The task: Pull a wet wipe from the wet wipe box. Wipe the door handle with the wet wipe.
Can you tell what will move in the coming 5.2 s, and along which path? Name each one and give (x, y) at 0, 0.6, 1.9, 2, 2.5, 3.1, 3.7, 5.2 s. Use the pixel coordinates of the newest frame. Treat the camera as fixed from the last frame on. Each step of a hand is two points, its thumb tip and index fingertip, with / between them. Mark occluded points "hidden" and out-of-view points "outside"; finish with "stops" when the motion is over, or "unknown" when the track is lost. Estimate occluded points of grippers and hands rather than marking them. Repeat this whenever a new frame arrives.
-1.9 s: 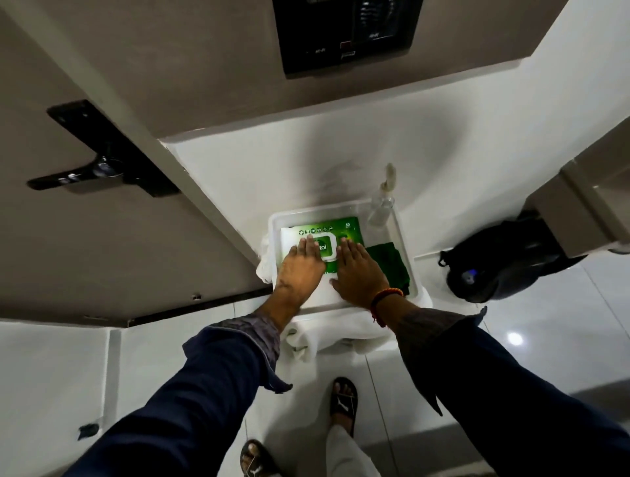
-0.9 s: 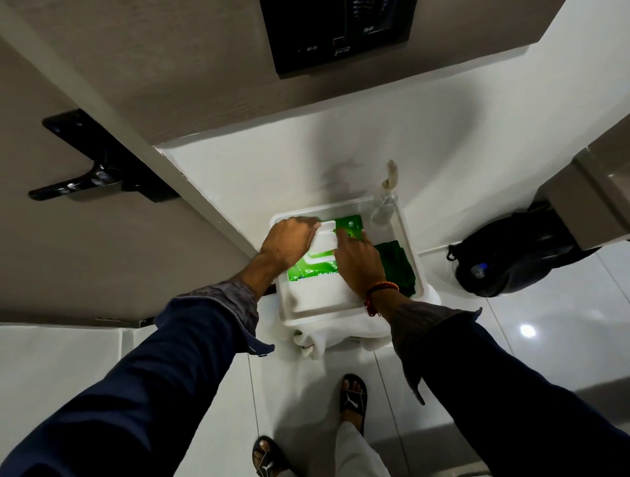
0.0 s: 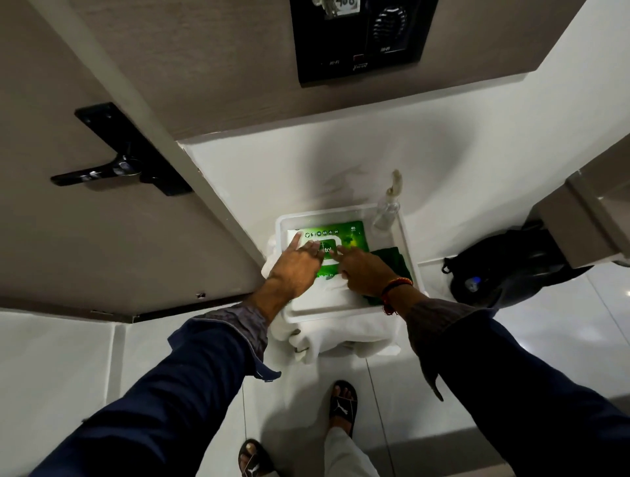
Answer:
white wet wipe: hidden (297, 237) (94, 234) (95, 231) (69, 218) (81, 198) (93, 203) (125, 165)
left hand: (313, 264)/(320, 245) (270, 222)/(271, 241) (74, 262)/(75, 240) (77, 263)/(75, 234) (51, 218)/(58, 219) (53, 215)/(60, 210) (55, 209)/(46, 184) (164, 157)/(122, 170)
right hand: (348, 272)/(335, 257) (316, 238)/(317, 243) (122, 221)/(109, 233) (122, 220)/(108, 231) (56, 185)/(98, 220) (118, 212)/(115, 215) (122, 183)/(104, 189) (147, 49)/outside

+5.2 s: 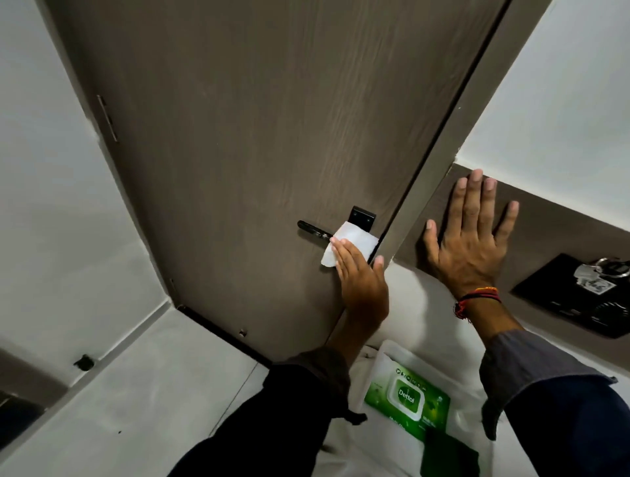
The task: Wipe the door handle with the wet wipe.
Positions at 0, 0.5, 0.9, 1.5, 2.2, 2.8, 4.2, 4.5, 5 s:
white wet wipe: (350, 245) (333, 233) (343, 238) (310, 220) (339, 234) (332, 230) (330, 235) (339, 235) (338, 232)
left hand: (379, 258)/(344, 245) (339, 237)/(332, 228) (369, 245)/(333, 241) (340, 235)/(303, 220) (326, 273)/(353, 242) (306, 262)/(341, 242) (332, 275)/(336, 237) (326, 266)/(340, 241) (344, 247)/(349, 237)
right hand: (438, 216)/(472, 179) (440, 214)/(476, 178) (442, 215)/(477, 178) (440, 214)/(475, 179) (439, 216)/(476, 180) (441, 217)/(478, 183) (440, 219)/(479, 183) (384, 256)/(402, 230) (353, 232)/(337, 237)

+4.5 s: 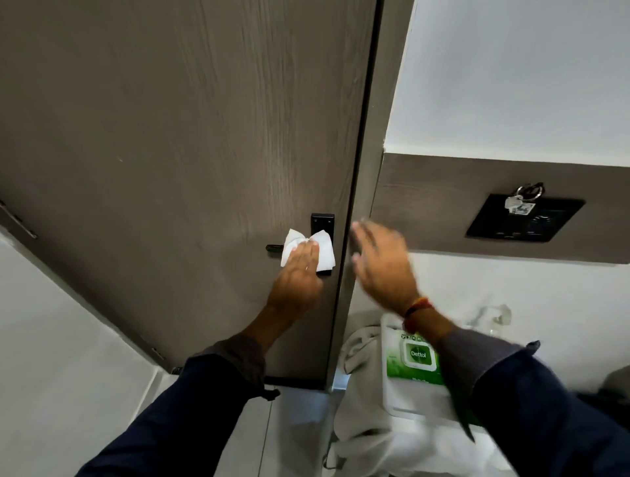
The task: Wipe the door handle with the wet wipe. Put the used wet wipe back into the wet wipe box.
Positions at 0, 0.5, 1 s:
white wet wipe: (308, 249) (306, 247) (366, 288)
left hand: (308, 281)/(311, 254) (318, 259)/(318, 247) (340, 264)/(348, 249)
right hand: (355, 252)/(360, 224) (320, 243)/(307, 251) (377, 275)/(367, 271)

